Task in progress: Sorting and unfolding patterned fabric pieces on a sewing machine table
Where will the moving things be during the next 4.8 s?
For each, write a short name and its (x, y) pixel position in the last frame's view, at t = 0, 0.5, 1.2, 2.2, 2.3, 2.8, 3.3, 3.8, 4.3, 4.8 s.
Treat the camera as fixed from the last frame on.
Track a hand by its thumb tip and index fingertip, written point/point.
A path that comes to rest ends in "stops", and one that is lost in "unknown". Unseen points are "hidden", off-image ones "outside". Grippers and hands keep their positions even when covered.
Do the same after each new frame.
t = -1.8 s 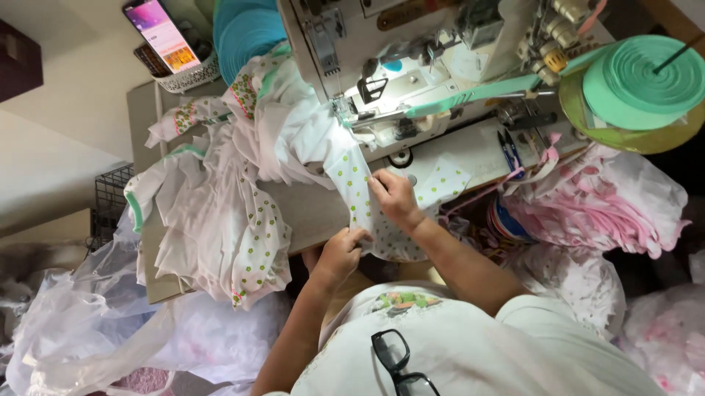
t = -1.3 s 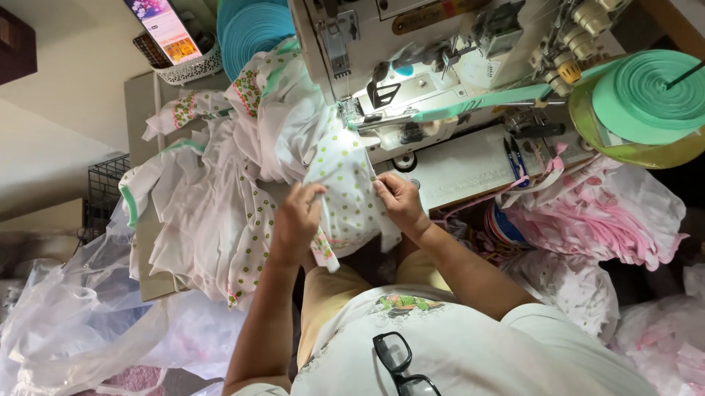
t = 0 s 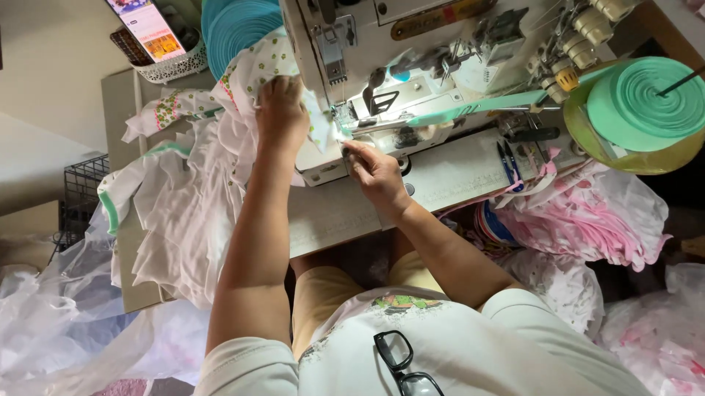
white baby garment with green dots: (275, 93) (295, 184) (275, 221) (336, 193) (337, 190) (332, 173) (328, 177) (320, 176) (311, 169) (299, 153)
left hand: (299, 103)/(300, 83) (330, 222)/(326, 219) (322, 231)/(322, 227) (334, 163)/(337, 146) (340, 157)/(340, 137) (351, 195)/(351, 167) (305, 117)/(304, 97) (345, 222)/(340, 214) (324, 222)/(317, 218) (297, 157)/(305, 150)
right hand: (352, 157)/(344, 145) (345, 198)/(332, 195) (289, 198)/(272, 184) (389, 196)/(390, 203) (392, 188)/(394, 196) (387, 191)/(387, 196) (368, 199)/(370, 205) (359, 192)/(354, 182) (365, 198)/(362, 175) (363, 161)/(355, 150)

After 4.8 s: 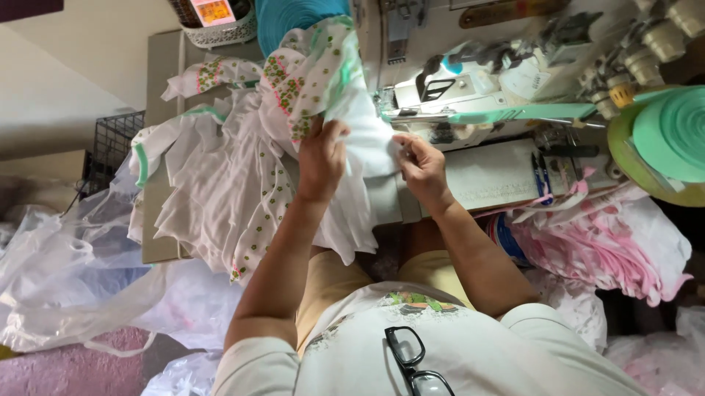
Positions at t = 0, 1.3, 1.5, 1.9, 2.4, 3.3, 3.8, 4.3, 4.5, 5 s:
white baby garment with green dots: (342, 132) (314, 85) (314, 85) (314, 85) (314, 85) (314, 85) (314, 85) hidden hidden hidden
white baby garment with green dots: (231, 192) (207, 202) (226, 198) (209, 205) (174, 225) (356, 228) (358, 188) (357, 143) (353, 145) (374, 181)
left hand: (336, 136)/(345, 131) (180, 171)/(180, 165) (208, 169)/(203, 158) (177, 183)/(178, 183) (96, 183)/(102, 172) (380, 152)/(381, 128) (331, 198)/(329, 186) (327, 95)/(314, 62) (357, 156)/(343, 133) (358, 224)/(369, 221)
right hand: (400, 150)/(394, 138) (246, 172)/(243, 166) (242, 143)/(247, 130) (256, 122)/(256, 119) (214, 166)/(201, 156) (407, 209)/(404, 211) (406, 205)/(405, 210) (389, 178)/(389, 186) (381, 165)/(379, 169) (495, 178)/(493, 167)

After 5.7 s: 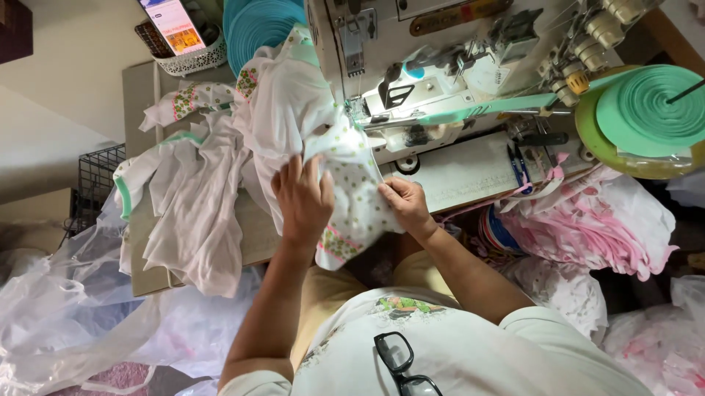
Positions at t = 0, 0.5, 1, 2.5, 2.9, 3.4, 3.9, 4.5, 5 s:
white baby garment with green dots: (325, 165) (319, 139) (292, 113) (266, 182) (301, 186) (326, 186) (327, 185) (318, 164) (302, 136)
left hand: (327, 175)/(323, 158) (306, 107)/(317, 82) (325, 118)/(328, 101) (289, 249)/(301, 232) (339, 154)/(346, 132) (360, 140)/(345, 115) (356, 174)/(348, 143) (350, 164)/(341, 140) (310, 148)/(309, 156)
right hand: (380, 183)/(378, 193) (369, 169)/(364, 174) (362, 148)/(355, 143) (318, 209)/(318, 202) (347, 201)/(346, 200) (403, 178)/(402, 180) (400, 211)/(400, 215) (376, 192)/(370, 189) (362, 145)/(355, 139)

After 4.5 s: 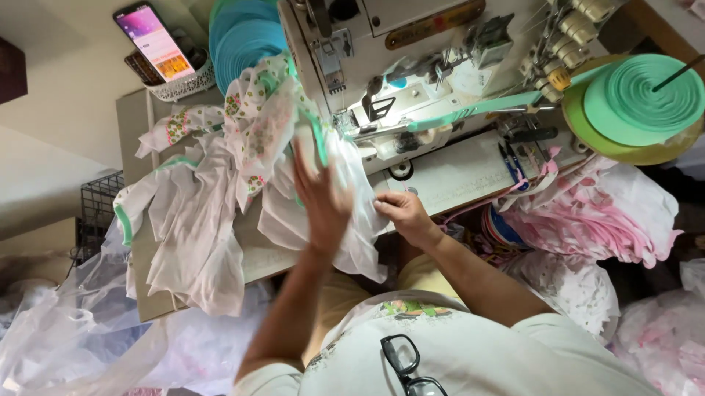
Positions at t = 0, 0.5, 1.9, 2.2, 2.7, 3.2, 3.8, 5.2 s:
white baby garment with green dots: (314, 181) (296, 155) (279, 149) (279, 149) (279, 149) (279, 149) (279, 149) hidden
white baby garment with green dots: (198, 231) (198, 231) (182, 237) (196, 239) (173, 240) (268, 257) (320, 235) (319, 163)
left hand: (345, 179)/(334, 157) (305, 167)/(304, 175) (138, 244)/(120, 230) (177, 249)/(164, 253) (163, 259)/(150, 240) (224, 179)/(223, 154) (348, 182)/(347, 159) (291, 125)/(275, 104)
right hand: (373, 204)/(368, 202) (356, 159)/(349, 154) (232, 206)/(231, 198) (237, 210)/(233, 202) (197, 209)/(186, 162) (338, 261)/(314, 232) (381, 240)/(385, 247) (363, 191)/(367, 201)

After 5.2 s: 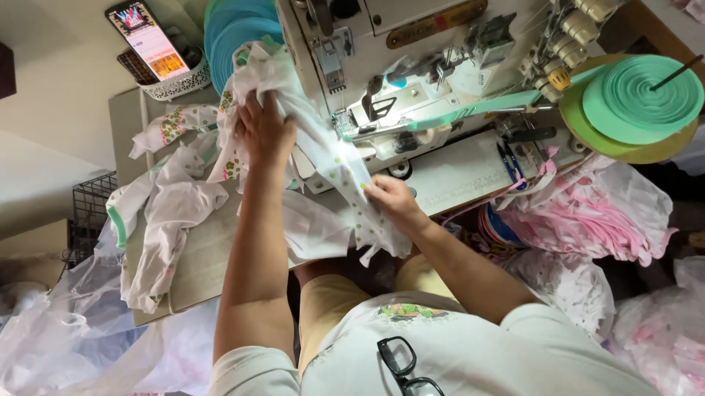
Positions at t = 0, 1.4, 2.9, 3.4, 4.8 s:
white baby garment with green dots: (319, 160) (309, 175) (296, 205) (345, 219) (329, 212)
left hand: (290, 122)/(274, 100) (321, 200)/(315, 178) (311, 199)/(311, 188) (336, 251)/(340, 231) (341, 151)/(328, 142)
right hand: (363, 188)/(367, 199) (374, 187)/(370, 196) (366, 181)/(359, 178) (419, 197)/(435, 195) (397, 185)/(394, 188)

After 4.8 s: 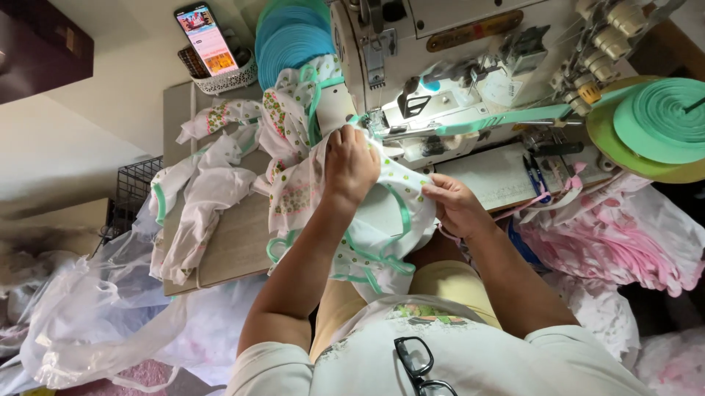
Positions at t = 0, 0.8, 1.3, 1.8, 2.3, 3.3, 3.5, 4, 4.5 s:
white baby garment with green dots: (358, 204) (358, 171) (360, 176) (360, 174) (328, 146) (304, 130) stops
white baby garment with green dots: (204, 209) (204, 209) (204, 209) (204, 209) (204, 209) (200, 187) (149, 208) (177, 262) (264, 252)
left hand: (372, 150)/(361, 141) (351, 137)/(347, 119) (386, 207)/(379, 180) (351, 225)/(356, 222) (323, 141)/(327, 142) (139, 183)/(136, 177) (98, 201)/(86, 183) (86, 219)/(88, 206) (259, 210)/(254, 194)
right hand: (423, 187)/(421, 189) (399, 209)/(400, 217) (399, 196)/(400, 196) (407, 201)/(406, 185) (384, 159)/(377, 151) (250, 171)/(240, 149) (206, 183)/(195, 135) (258, 285)/(258, 292) (300, 266)/(302, 273)

